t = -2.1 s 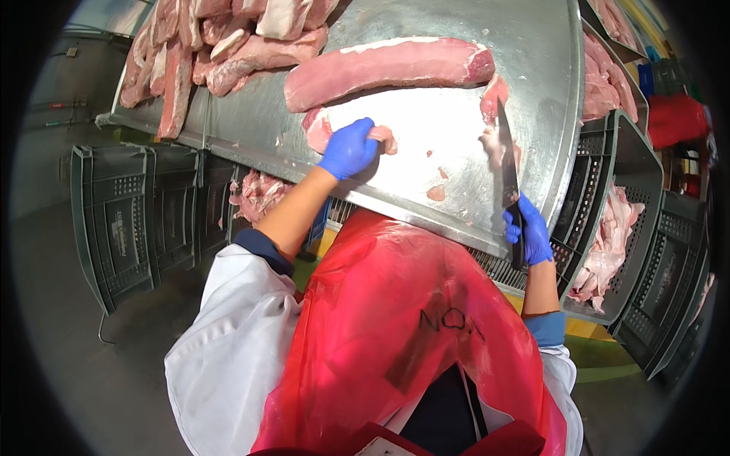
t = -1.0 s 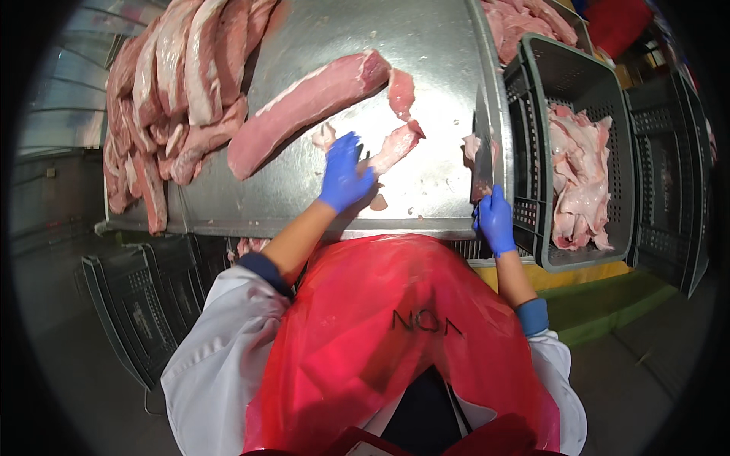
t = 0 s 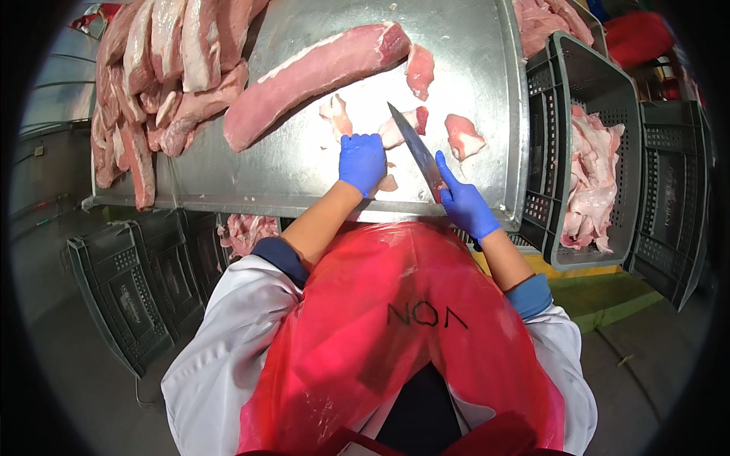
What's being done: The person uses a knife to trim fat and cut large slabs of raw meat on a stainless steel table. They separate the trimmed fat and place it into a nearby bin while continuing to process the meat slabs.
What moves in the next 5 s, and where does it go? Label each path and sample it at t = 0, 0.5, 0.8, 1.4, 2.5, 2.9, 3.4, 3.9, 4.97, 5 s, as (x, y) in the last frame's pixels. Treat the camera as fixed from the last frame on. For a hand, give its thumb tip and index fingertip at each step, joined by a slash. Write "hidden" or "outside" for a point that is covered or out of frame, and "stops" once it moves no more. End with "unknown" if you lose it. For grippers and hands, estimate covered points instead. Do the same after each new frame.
black-handled knife: (429, 169) (416, 157) (449, 166) (491, 215) (431, 138) (416, 99) (423, 42) (397, 77) (398, 88) (397, 86)
long pork loin with a white fat streak: (314, 75) (314, 75) (314, 75) (314, 75) (314, 75) (314, 75) (346, 109) (340, 117) (349, 110) (347, 111)
fatty scrap with a red tip: (405, 125) (417, 136) (417, 136) (417, 136) hidden hidden hidden hidden hidden hidden
small pale fat strip: (336, 116) (333, 119) outside hidden hidden hidden hidden hidden hidden hidden
left hand: (382, 155)/(376, 149) (322, 91)/(320, 84) outside (433, 90)/(433, 66) (211, 215)/(204, 208) (218, 188)/(198, 179) (318, 166)/(306, 125) (306, 179)/(292, 146) (356, 57)/(354, 61) (357, 57)/(355, 61)
right hand: (443, 189)/(440, 153) (434, 176)/(423, 145) (464, 199)/(467, 163) (489, 247)/(508, 219) (442, 166)/(441, 127) (418, 126)/(427, 86) (418, 52)/(429, 23) (394, 87)/(401, 57) (399, 90)/(385, 65) (399, 91)/(385, 66)

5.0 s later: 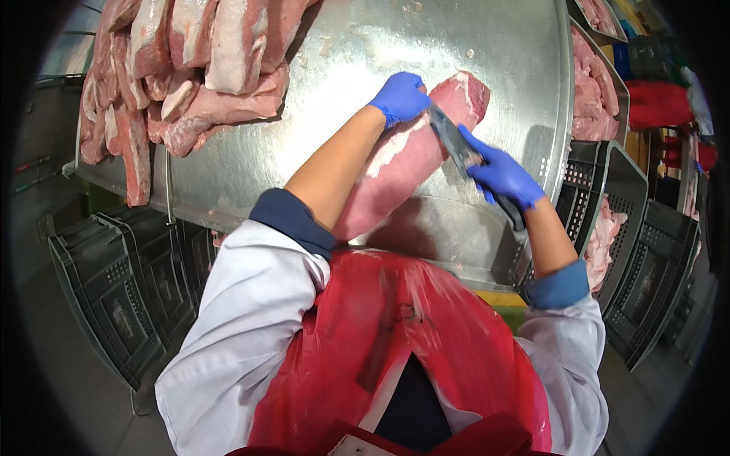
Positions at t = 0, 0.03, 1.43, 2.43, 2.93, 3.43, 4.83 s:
black-handled knife: (465, 157) (465, 154) (391, 233) (429, 213) (404, 199) (505, 253) (517, 226)
long pork loin with a white fat streak: (405, 160) (404, 161) (382, 177) (403, 181) (387, 115) (528, 100) (624, 90)
left hand: (426, 102)/(422, 105) (429, 103)/(424, 106) (366, 100)/(375, 100) (371, 220)/(367, 177) (337, 140)/(324, 105) (524, 49)/(538, 48) (601, 42)/outside
right hand: (468, 163)/(456, 125) (467, 163)/(455, 125) (398, 251)/(396, 206) (436, 219)/(430, 181) (416, 226)/(415, 190) (493, 279)/(521, 254) (515, 256)/(535, 229)

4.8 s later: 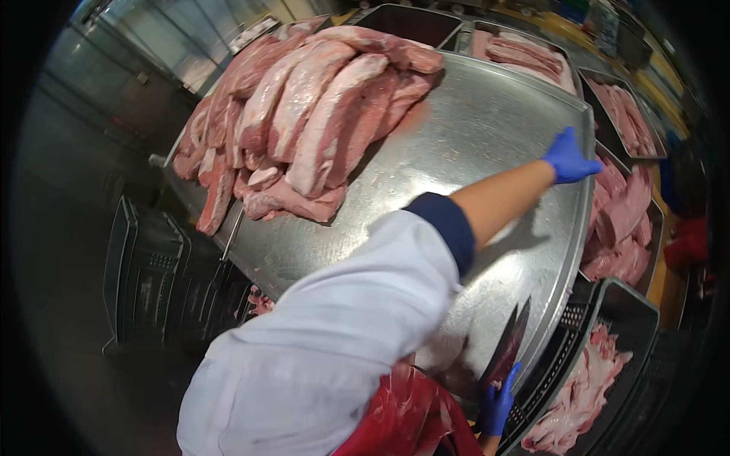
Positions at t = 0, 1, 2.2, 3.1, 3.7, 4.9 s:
black-handled knife: (502, 359) (451, 385) (475, 284) (399, 331) (367, 342) (506, 358)
pork loin with a fat-covered side: (371, 114) (349, 167) (442, 297) (419, 297) (419, 297) (470, 313)
thin pink fat strip: hidden hidden hidden (398, 274) (265, 281) hidden
left hand: (597, 166)/(567, 121) (330, 169)/(355, 150) (416, 280)/(412, 276) (399, 270)/(396, 269) (236, 265)/(238, 264) (449, 297)/(476, 267)
right hand: (493, 387)/(519, 364) (441, 406)/(467, 389) (465, 297)/(495, 275) (399, 340)/(410, 305) (375, 356)/(375, 319) (487, 377)/(497, 366)

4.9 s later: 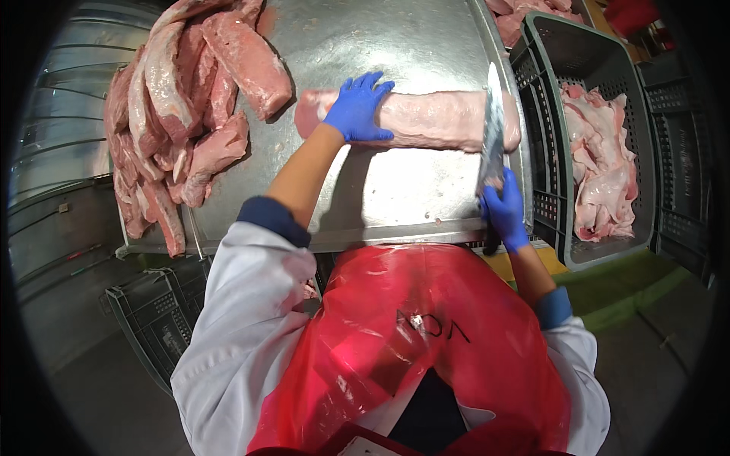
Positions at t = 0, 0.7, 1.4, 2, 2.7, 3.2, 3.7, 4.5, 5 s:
black-handled knife: (493, 154) (438, 47) (406, 107) (402, 117) (492, 240) (511, 171) (392, 133) (375, 226) (358, 252)
pork loin with a fat-covered side: (411, 120) (377, 111) (372, 105) (368, 105) (348, 104) (360, 131) (351, 143) stops
long ragged meat strip: hidden hidden hidden hidden hidden (400, 109) (328, 155) (293, 193) (228, 230)
left hand: (388, 127)/(391, 83) (384, 83)/(381, 42) (378, 71)/(368, 32) (371, 87)/(353, 51) (353, 89)/(351, 73) (379, 136)/(374, 124) (289, 154)/(293, 151) (261, 157)/(263, 150) (192, 210)/(194, 197)
right hand: (487, 184)/(490, 169) (434, 54)/(445, 29) (408, 106)/(409, 71) (402, 124)/(405, 91) (491, 273)/(507, 231) (508, 203)/(524, 163) (400, 149)/(395, 105) (373, 229)/(356, 197) (368, 263)/(347, 229)

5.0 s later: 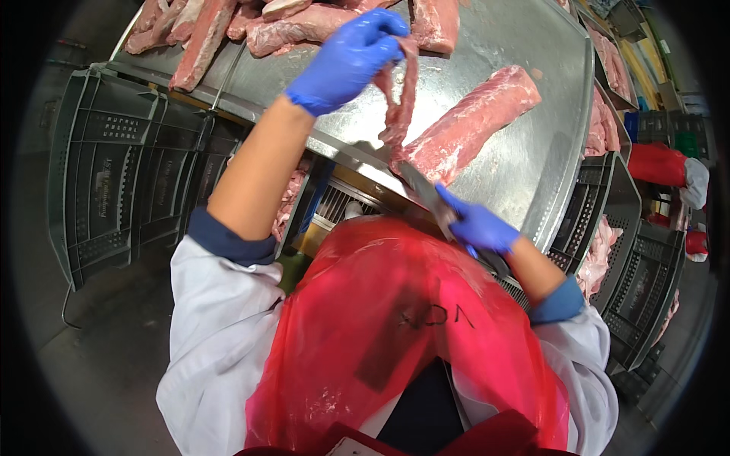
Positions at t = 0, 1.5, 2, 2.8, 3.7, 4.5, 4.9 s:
black-handled knife: (443, 212) (506, 136) (510, 138) (524, 133) (515, 163) (498, 131) (481, 128)
pork loin with a fat-covered side: (469, 123) (472, 128) (480, 123) (479, 133) (487, 121) (474, 126) (473, 129)
small pink meat trimming: hidden hidden hidden hidden (482, 93) (466, 101) (471, 100)
left hand: (392, 42)/(399, 36) (418, 180)/(438, 162) (422, 177)/(439, 156) (494, 101)/(479, 98) (490, 77)/(488, 82) (470, 107)/(470, 111) (471, 106)/(469, 108)
right hand: (454, 226)/(440, 187) (509, 145)/(512, 119) (514, 150)/(515, 123) (522, 143)/(535, 121) (523, 170)/(512, 138) (499, 140)/(509, 116) (485, 140)/(485, 113)

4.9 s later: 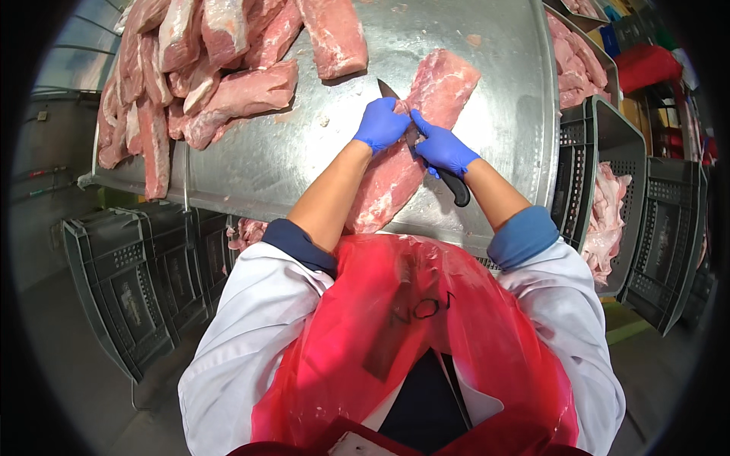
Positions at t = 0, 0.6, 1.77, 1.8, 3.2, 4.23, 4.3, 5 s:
black-handled knife: (417, 139) (429, 137) (442, 210) (442, 209) (428, 223) (436, 148) (428, 143) (455, 174)
pork loin with a fat-covered side: (411, 142) (418, 107) (418, 107) (418, 107) (418, 107) (413, 116) (412, 116) (376, 123)
small pink meat trimming: (401, 108) (247, 178) hidden hidden hidden hidden hidden hidden
small bit of fat: hidden hidden hidden hidden (401, 174) (234, 243) (236, 245) hidden
left hand: (403, 115)/(403, 117) (239, 171)/(242, 164) (362, 157)/(361, 158) (355, 155)/(356, 157) (405, 179)/(404, 180) (244, 251)/(236, 255) (247, 251)/(236, 255) (313, 221)/(291, 209)
right hand: (424, 152)/(418, 118) (434, 152)/(432, 112) (448, 218)/(444, 178) (450, 225)/(446, 186) (435, 235)/(434, 199) (461, 171)/(444, 138) (452, 169)/(432, 136) (474, 181)/(452, 157)

